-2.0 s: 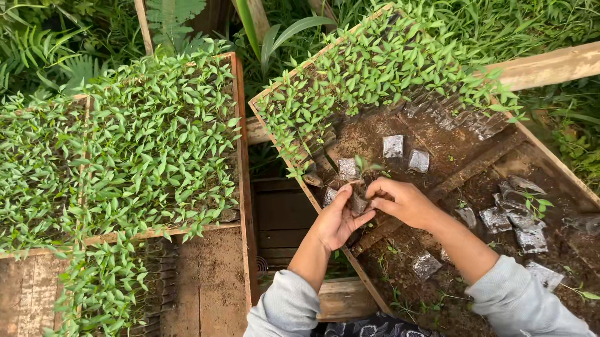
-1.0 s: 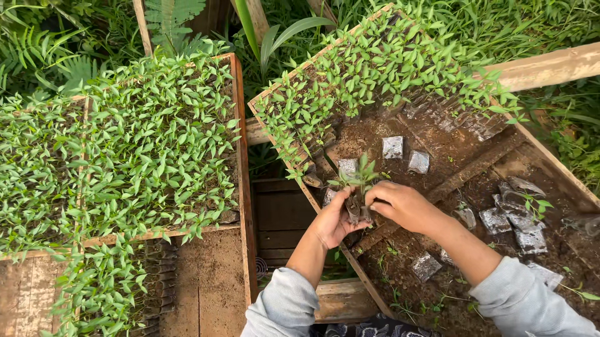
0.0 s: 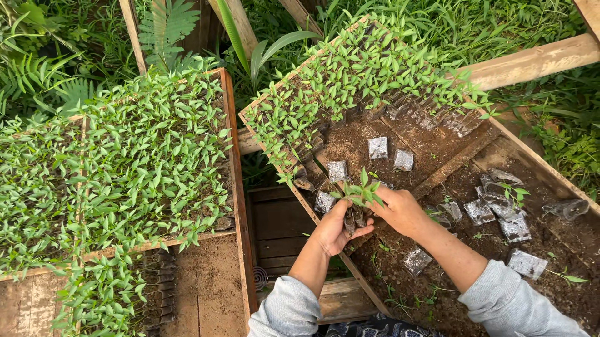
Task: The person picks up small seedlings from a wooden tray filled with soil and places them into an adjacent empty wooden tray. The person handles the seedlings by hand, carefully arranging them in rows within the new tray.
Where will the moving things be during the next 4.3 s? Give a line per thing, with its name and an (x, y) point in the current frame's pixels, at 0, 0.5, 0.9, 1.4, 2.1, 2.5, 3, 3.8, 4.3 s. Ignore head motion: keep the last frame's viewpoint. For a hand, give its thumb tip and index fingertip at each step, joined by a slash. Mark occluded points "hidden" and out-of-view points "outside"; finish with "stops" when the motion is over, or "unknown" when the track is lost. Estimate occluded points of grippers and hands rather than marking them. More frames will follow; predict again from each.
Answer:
bunch of bagged seedlings: (356, 211) (365, 205) (352, 197) (327, 187) (321, 191) (326, 191) (348, 216) (366, 248) (375, 259)
single seedling in plastic bag: hidden (393, 191) (443, 245) stops
left hand: (356, 199)/(365, 202) (364, 194)/(375, 198) (346, 186)/(365, 189) (314, 172)/(338, 172) (312, 183)/(330, 174) (317, 179)/(335, 177) (341, 197)/(358, 201) (355, 224)/(376, 227) (364, 236)/(377, 238)
right hand: (373, 202)/(368, 198) (391, 186)/(383, 181) (502, 96)/(510, 81) (373, 133)/(372, 127) (345, 119)/(344, 112) (357, 171)/(349, 170) (363, 211)/(358, 198) (462, 156)/(468, 135) (393, 248)/(391, 241)

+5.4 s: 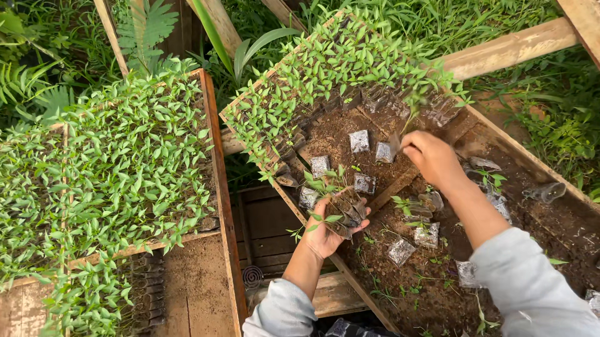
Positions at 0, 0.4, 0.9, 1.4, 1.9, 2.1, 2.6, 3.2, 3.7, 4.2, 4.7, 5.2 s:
bunch of bagged seedlings: (345, 210) (331, 234) outside outside outside outside outside hidden hidden hidden hidden hidden
bunch of bagged seedlings: hidden hidden hidden hidden hidden hidden hidden (380, 98) (343, 198) (361, 230) (368, 263) (335, 229)
left hand: (332, 196)/(354, 194) (321, 214)/(341, 213) outside/(195, 311) outside outside outside (199, 320)/(206, 297) (276, 238)/(281, 226) (323, 190)/(342, 185) (329, 211)/(366, 219) (345, 228)/(382, 237) (308, 211)/(348, 216)
right hand: (405, 148)/(403, 145) (357, 226)/(350, 212) outside/(218, 301) outside/(149, 328) outside/(158, 321) outside/(150, 326) (316, 166)/(313, 155) (374, 103)/(373, 97) (352, 210)/(344, 206) (384, 208)/(375, 202) (365, 250)/(362, 250) (355, 127)/(351, 115)

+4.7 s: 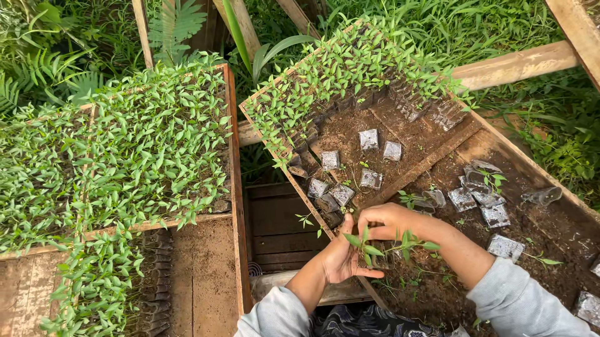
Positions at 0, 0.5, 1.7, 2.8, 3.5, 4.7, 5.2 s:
bunch of bagged seedlings: (367, 247) (338, 214) (317, 190) (251, 301) outside outside outside
left hand: (347, 213)/(382, 226) (314, 196)/(351, 203) (299, 174)/(319, 176) (232, 295)/(257, 282) outside outside outside
right hand: (365, 233)/(362, 235) (362, 123)/(360, 112) (343, 117)/(340, 107) (265, 291)/(261, 282) outside outside (220, 288)/(212, 268)

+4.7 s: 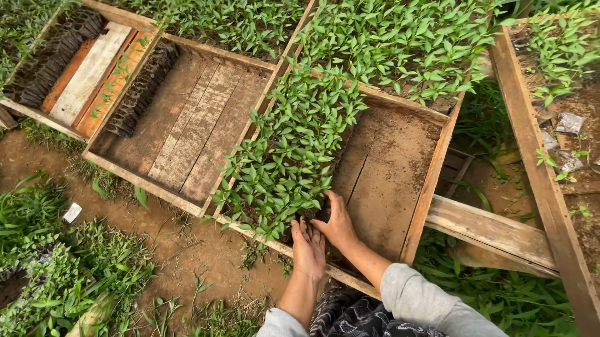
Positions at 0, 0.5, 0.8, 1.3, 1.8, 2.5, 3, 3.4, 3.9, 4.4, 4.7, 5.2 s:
bunch of bagged seedlings: hidden hidden hidden outside (560, 135) (561, 129) outside (596, 167) (599, 193) (594, 215) (573, 180) (552, 151)
left hand: (294, 223)/(303, 218) (295, 211)/(298, 203) unknown
right hand: (313, 221)/(328, 192) (467, 167)/(461, 148) outside outside outside outside outside outside outside outside outside (569, 90)/(577, 83)

